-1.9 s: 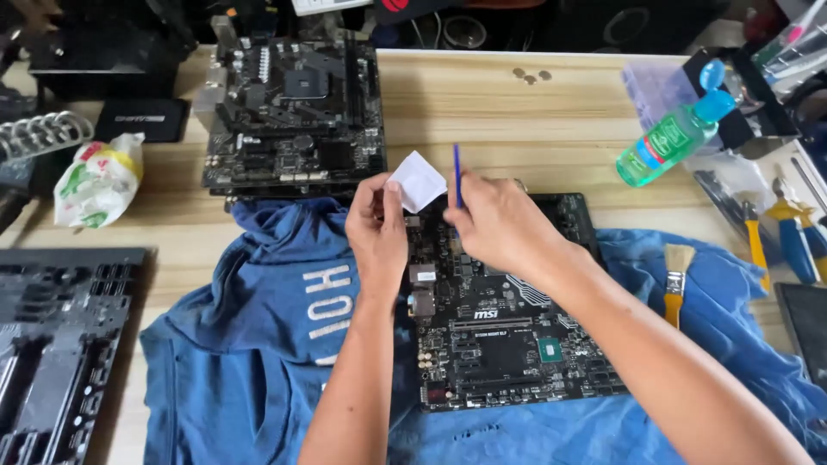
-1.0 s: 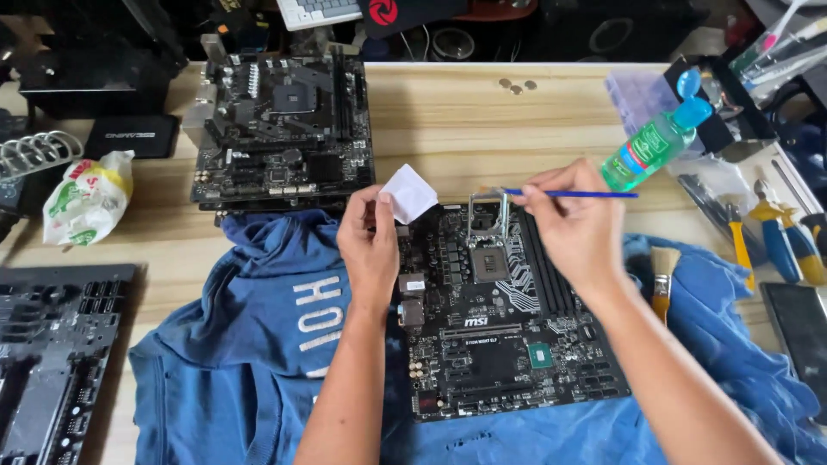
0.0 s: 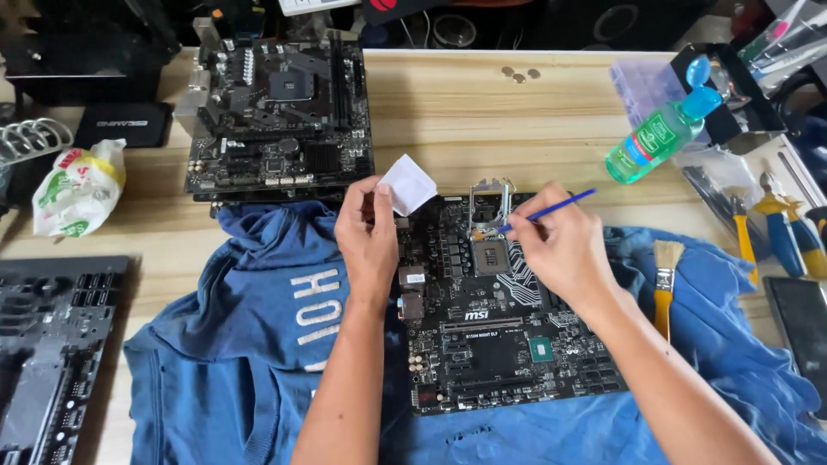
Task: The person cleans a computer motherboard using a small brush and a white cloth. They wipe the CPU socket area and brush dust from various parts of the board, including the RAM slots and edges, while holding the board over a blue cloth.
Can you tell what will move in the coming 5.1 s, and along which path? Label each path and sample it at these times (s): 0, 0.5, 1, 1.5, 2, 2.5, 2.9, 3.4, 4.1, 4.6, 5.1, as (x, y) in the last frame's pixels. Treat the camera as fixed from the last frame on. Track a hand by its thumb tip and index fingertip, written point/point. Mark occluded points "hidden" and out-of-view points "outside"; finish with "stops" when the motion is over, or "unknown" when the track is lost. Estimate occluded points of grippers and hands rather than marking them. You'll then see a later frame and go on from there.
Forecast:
thin blue paintbrush: (535, 216) (555, 220) (572, 204) (579, 204) (536, 212) (565, 212) (553, 228) (539, 229) (535, 220) (485, 208) (429, 174)
right hand: (518, 218)/(523, 220) (541, 219)/(546, 225) (550, 192)/(551, 207) (546, 184)/(554, 201) (512, 195)/(513, 212) (525, 193)/(533, 205) (529, 219)/(538, 231) (514, 225)/(522, 234) (506, 221)/(515, 227) (468, 215)/(478, 214) (433, 211)/(440, 207)

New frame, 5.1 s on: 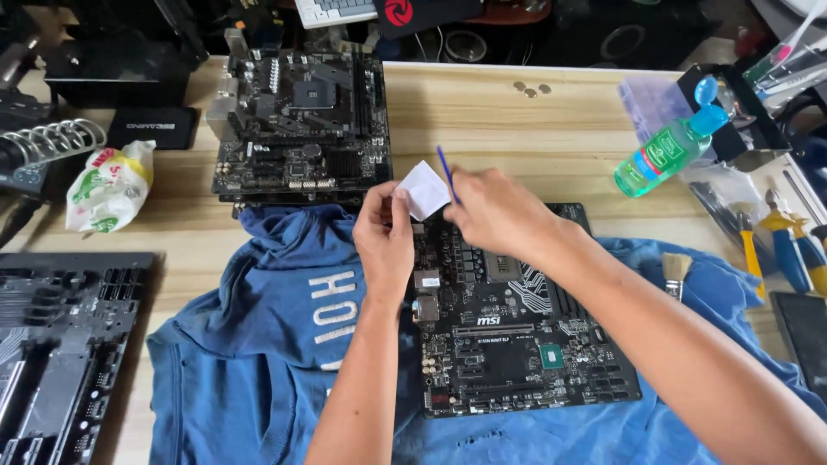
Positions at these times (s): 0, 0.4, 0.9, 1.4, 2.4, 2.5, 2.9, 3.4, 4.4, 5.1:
thin blue paintbrush: (448, 181) (569, 197) (589, 208) (589, 230) (544, 197) (552, 207) (549, 255) (562, 239) (658, 252) (713, 324)
right hand: (451, 216)/(457, 213) (552, 208)/(558, 209) (572, 209)/(578, 214) (563, 238)/(567, 238) (540, 210)/(548, 212) (541, 220)/(548, 219) (549, 266)/(557, 273) (551, 250)/(562, 253) (622, 245)/(639, 265) (675, 318)/(684, 327)

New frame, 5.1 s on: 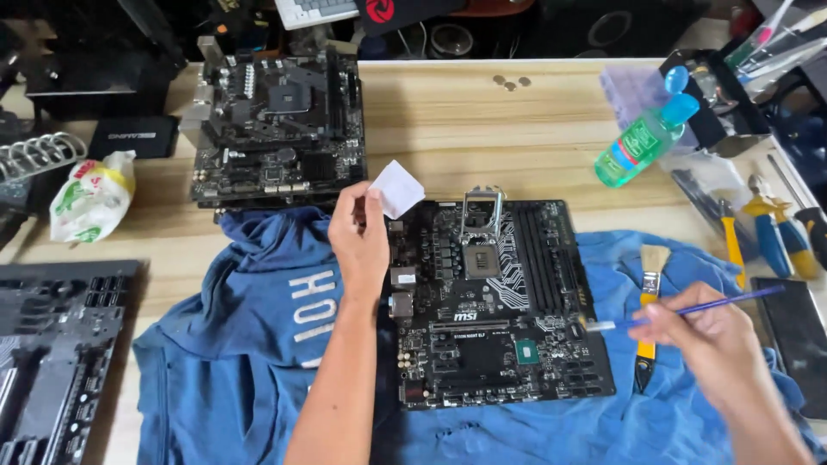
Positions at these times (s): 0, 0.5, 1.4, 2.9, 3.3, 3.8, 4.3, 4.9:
thin blue paintbrush: (682, 311) (614, 161) (568, 215) (547, 204) (536, 201) (546, 193) (550, 237) (506, 206)
right hand: (646, 307)/(655, 315) (595, 159)/(606, 166) (537, 222)/(541, 226) (525, 216)/(526, 215) (520, 211)/(521, 208) (531, 203)/(533, 203) (529, 252)/(527, 251) (481, 226)/(488, 228)

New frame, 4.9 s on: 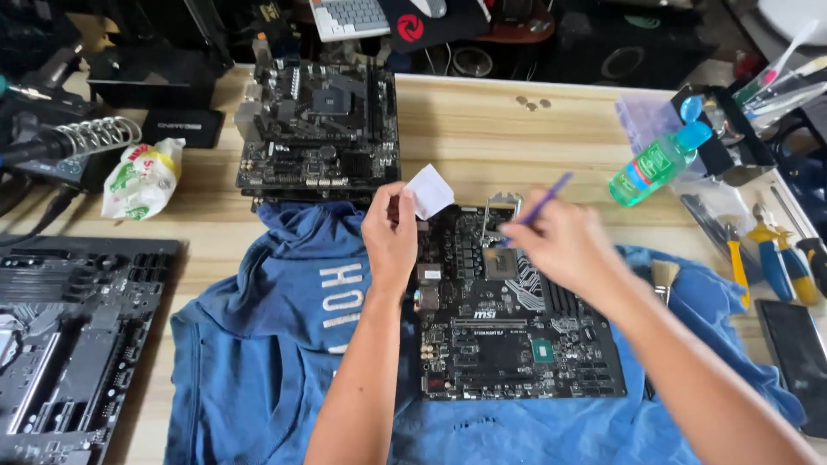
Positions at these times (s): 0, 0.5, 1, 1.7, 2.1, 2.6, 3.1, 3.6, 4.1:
thin blue paintbrush: (532, 214) (494, 244) (495, 252) (702, 231) (695, 253) (687, 280) stops
small white folded cloth: (428, 191) (429, 192) (430, 192) (436, 195) (477, 209) (517, 238) (501, 261) stops
left hand: (402, 195)/(413, 191) (402, 194)/(413, 191) (403, 193)/(414, 190) (410, 197)/(417, 187) (452, 206)/(453, 200) (496, 252)/(500, 253) (480, 278)/(476, 271) (479, 285)/(477, 269) (484, 196)/(489, 185)
right hand: (506, 232)/(513, 235) (477, 270)/(483, 267) (476, 265)/(482, 266) (665, 235)/(685, 212) (610, 243)/(615, 219) (533, 249)/(534, 254) (520, 277)/(521, 280) (520, 287)/(516, 277) (533, 232)/(531, 237)

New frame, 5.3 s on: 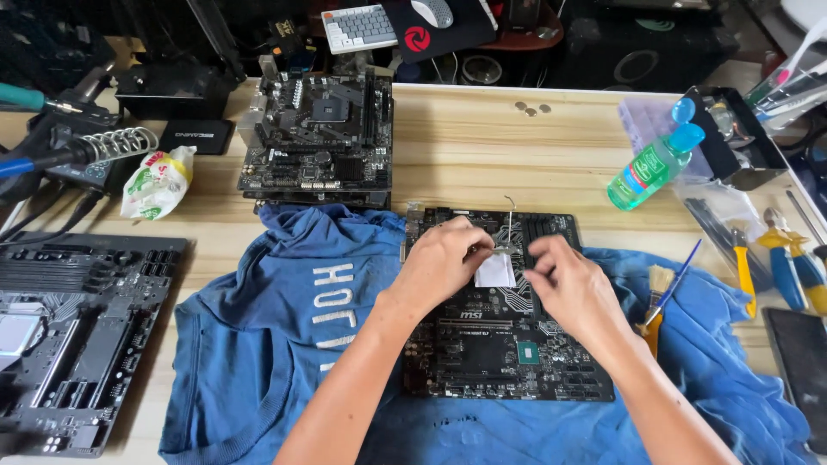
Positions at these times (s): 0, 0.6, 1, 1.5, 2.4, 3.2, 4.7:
metal CPU socket load plate: (492, 248) (493, 263) (495, 262) (492, 265) (495, 263) (495, 259) (489, 266)
metal CPU socket lever: (510, 222) (510, 222) (512, 230) (511, 256) (515, 232) (516, 221) (514, 267)
left hand: (486, 251)/(488, 252) (475, 287)/(475, 277) (479, 283)/(478, 261) (478, 286)/(472, 259) (486, 287)/(483, 276) (481, 276)/(487, 268) (474, 289)/(474, 284)
right hand: (531, 279)/(532, 252) (524, 252)/(522, 221) (521, 215)/(511, 218) (524, 247)/(514, 249) (524, 221)/(514, 224) (519, 210)/(511, 205) (516, 284)/(516, 286)

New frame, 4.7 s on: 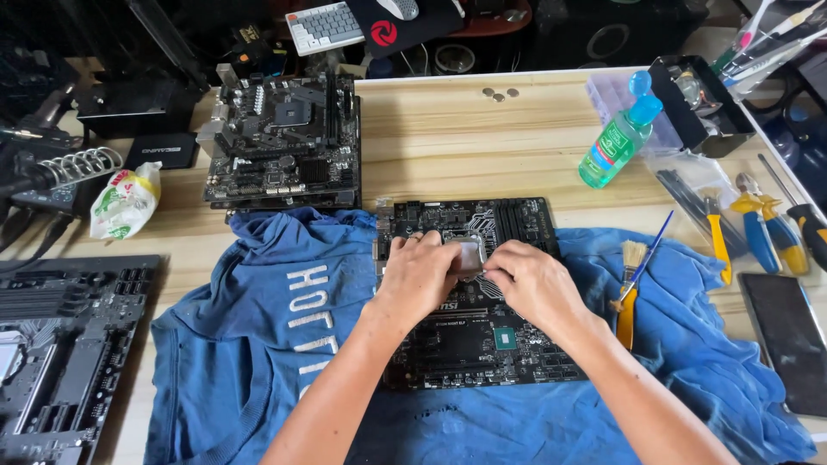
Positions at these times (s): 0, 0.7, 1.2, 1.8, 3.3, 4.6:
metal CPU socket lever: (482, 254) (482, 247) (482, 227) (481, 227) (489, 258) (483, 259)
left hand: (450, 280)/(449, 275) (452, 273)/(455, 263) (463, 264)/(465, 262) (467, 263)/(470, 253) (395, 222)/(408, 202) (409, 248)/(368, 242)
right hand: (491, 272)/(490, 273) (494, 244)/(491, 246) (496, 221)/(490, 222) (495, 219)/(489, 223) (497, 275)/(503, 256) (655, 300)/(633, 261)

